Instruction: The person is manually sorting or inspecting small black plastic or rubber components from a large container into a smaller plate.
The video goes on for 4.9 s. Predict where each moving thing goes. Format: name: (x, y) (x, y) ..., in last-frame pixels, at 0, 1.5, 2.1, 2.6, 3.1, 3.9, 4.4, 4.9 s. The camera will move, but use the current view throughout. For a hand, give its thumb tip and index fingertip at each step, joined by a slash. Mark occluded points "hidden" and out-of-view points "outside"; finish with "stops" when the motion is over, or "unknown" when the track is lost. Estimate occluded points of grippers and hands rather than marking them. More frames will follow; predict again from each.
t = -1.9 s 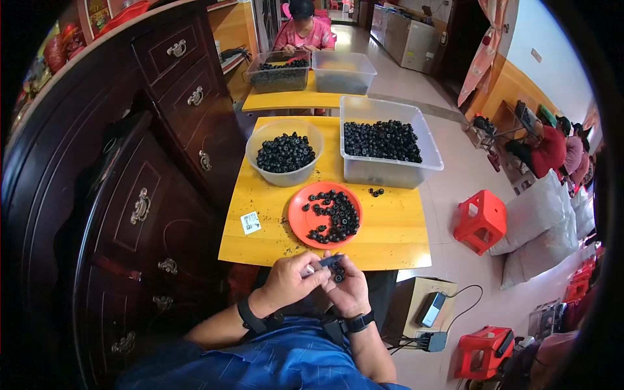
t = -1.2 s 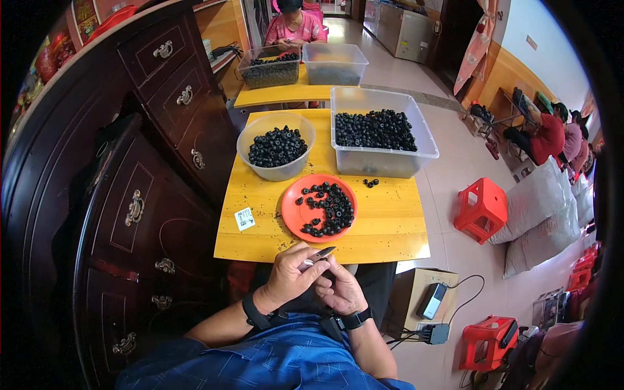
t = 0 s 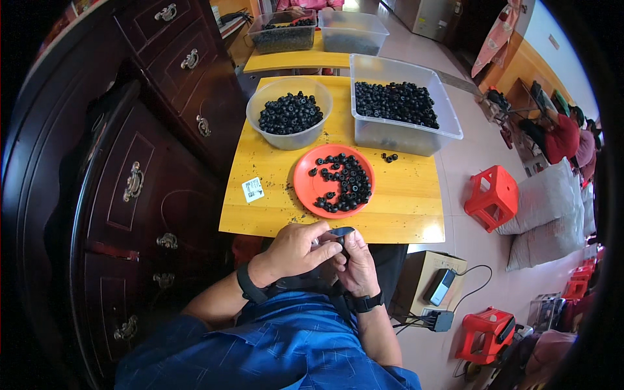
small trimming knife: (332, 235) (324, 219) (290, 124) (344, 240) (344, 227) (348, 244) (333, 227) (335, 231)
left hand: (339, 247)/(336, 235) (332, 237)/(330, 236) (300, 140)/(293, 120) (338, 247)/(339, 231) (343, 235)/(339, 225) (340, 238)/(344, 230) (341, 242)/(327, 229) (342, 245)/(328, 233)
right hand: (351, 231)/(341, 233) (341, 230)/(338, 234) (360, 222)/(342, 215) (348, 229)/(330, 220) (353, 231)/(343, 228) (351, 230)/(343, 229) (353, 227)/(344, 229) (348, 229)/(344, 231)

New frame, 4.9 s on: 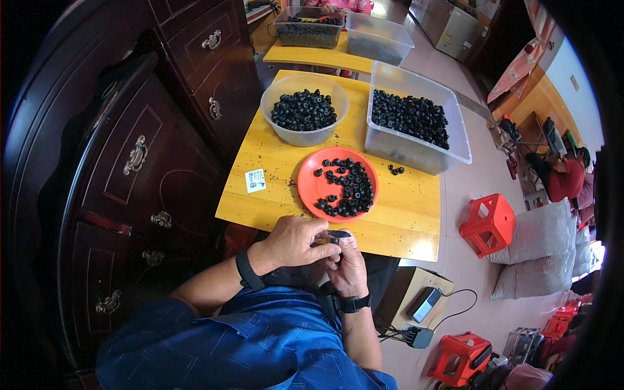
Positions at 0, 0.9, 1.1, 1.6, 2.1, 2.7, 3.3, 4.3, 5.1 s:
small trimming knife: (332, 235) (329, 233) (329, 227) (317, 188) (329, 231) (332, 233) (317, 215) (326, 234) (327, 238)
left hand: (337, 250)/(324, 235) (330, 248)/(333, 227) (330, 245)/(333, 228) (325, 199)/(322, 185) (325, 243)/(329, 227) (330, 243)/(328, 230) (322, 226)/(318, 226) (332, 255)/(318, 239) (331, 254)/(317, 240)
right hand: (344, 235)/(341, 236) (340, 233)/(335, 235) (341, 233)/(336, 237) (346, 231)/(334, 230) (347, 232)/(328, 227) (340, 235)/(327, 230) (338, 238)/(329, 232) (341, 241)/(335, 238) (338, 241)/(337, 242)

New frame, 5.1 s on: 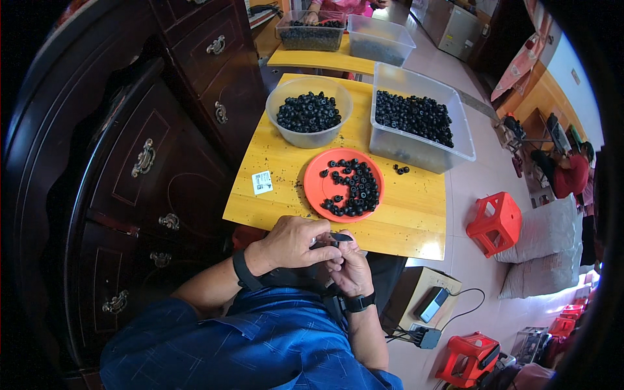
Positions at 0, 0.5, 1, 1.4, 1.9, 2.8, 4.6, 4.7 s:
small trimming knife: (333, 238) (331, 237) (330, 232) (317, 128) (342, 249) (333, 232) stops
left hand: (338, 253)/(323, 240) (337, 250)/(324, 239) (334, 244)/(336, 227) (319, 143)/(314, 128) (336, 258)/(341, 246) (337, 239)/(343, 226) (342, 250)/(334, 234) (342, 251)/(334, 234)
right hand: (344, 240)/(343, 241) (343, 239)/(339, 238) (346, 237)/(338, 231) (351, 232)/(340, 230) (358, 228)/(335, 222) (349, 230)/(338, 225) (354, 234)/(344, 229) (354, 235)/(344, 229)

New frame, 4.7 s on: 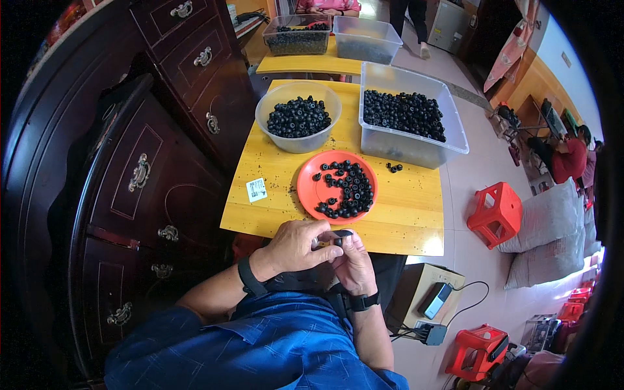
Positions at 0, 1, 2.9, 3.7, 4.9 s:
small trimming knife: (332, 235) (331, 238) (311, 191) (313, 191) (317, 193)
left hand: (338, 252)/(330, 236) (338, 249)/(321, 244) (314, 201)/(302, 177) (319, 202)/(307, 182) (320, 204)/(309, 185)
right hand: (349, 236)/(340, 231) (343, 237)/(337, 235) (331, 212)/(353, 191) (325, 208)/(343, 190) (337, 205)/(346, 199)

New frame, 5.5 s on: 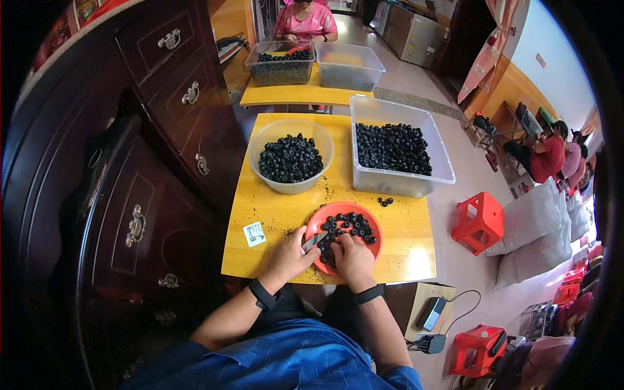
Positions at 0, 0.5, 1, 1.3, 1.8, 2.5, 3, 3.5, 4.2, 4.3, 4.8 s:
small trimming knife: (313, 241) (311, 238) (308, 238) (301, 240) (345, 259) (352, 262) (352, 262) (335, 252) (335, 261) (335, 263) (335, 254)
handful of small black rings: hidden (342, 244) (377, 244) (376, 254) (360, 257) (360, 261) (358, 263) (347, 273) (346, 275) (346, 275) (351, 274)
left hand: (318, 251)/(306, 229) (315, 248)/(305, 229) (312, 247)/(303, 230) (312, 248)/(301, 228) (346, 269)/(346, 255) (349, 269)/(347, 258) (348, 269)/(345, 261) (340, 259)/(336, 255) (345, 264)/(348, 255) (345, 263)/(348, 255) (343, 266)/(334, 256)
right hand: (335, 245)/(341, 243) (343, 234)/(347, 234) (387, 218)/(378, 222) (391, 235)/(381, 230) (373, 238)/(355, 231) (369, 245)/(360, 242) (364, 247)/(357, 242) (351, 253)/(342, 250) (350, 254)/(342, 255) (350, 254)/(343, 255) (358, 253)/(350, 254)

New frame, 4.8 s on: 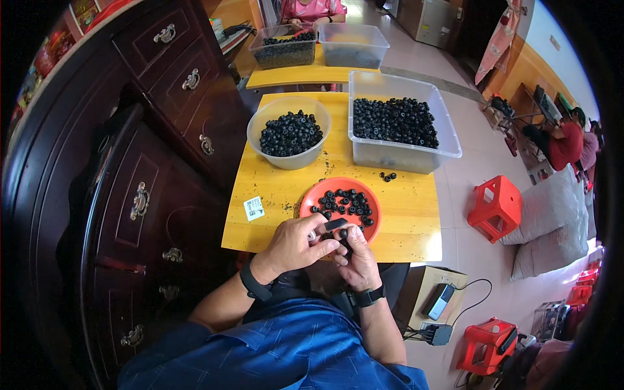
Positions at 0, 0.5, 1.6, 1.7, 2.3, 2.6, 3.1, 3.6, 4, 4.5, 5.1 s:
small trimming knife: (328, 227) (335, 231) (331, 225) (337, 229) (335, 221) (345, 246) (342, 237) (320, 230) (318, 242) (328, 230) (331, 234)
handful of small black rings: (347, 251) (345, 254) (342, 251) (344, 251) (341, 238) (345, 244) (345, 245) (337, 252) (338, 252) (337, 255) hidden
left hand: (336, 240)/(327, 229) (338, 245)/(331, 232) (337, 238)/(336, 224) (339, 239)/(339, 227) (334, 230)/(334, 217) (340, 252)/(342, 238) (339, 246)/(338, 232) (332, 236)/(337, 227) (328, 239)/(329, 233) (337, 247)/(327, 231) (335, 243)/(324, 235)
right hand: (354, 228)/(346, 229) (346, 232)/(341, 231) (344, 226)/(339, 229) (345, 228)/(340, 230) (357, 222)/(343, 217) (353, 221)/(340, 220) (355, 223)/(345, 221) (343, 230)/(327, 226) (342, 229)/(332, 229) (340, 230)/(333, 230) (343, 230)/(341, 230)

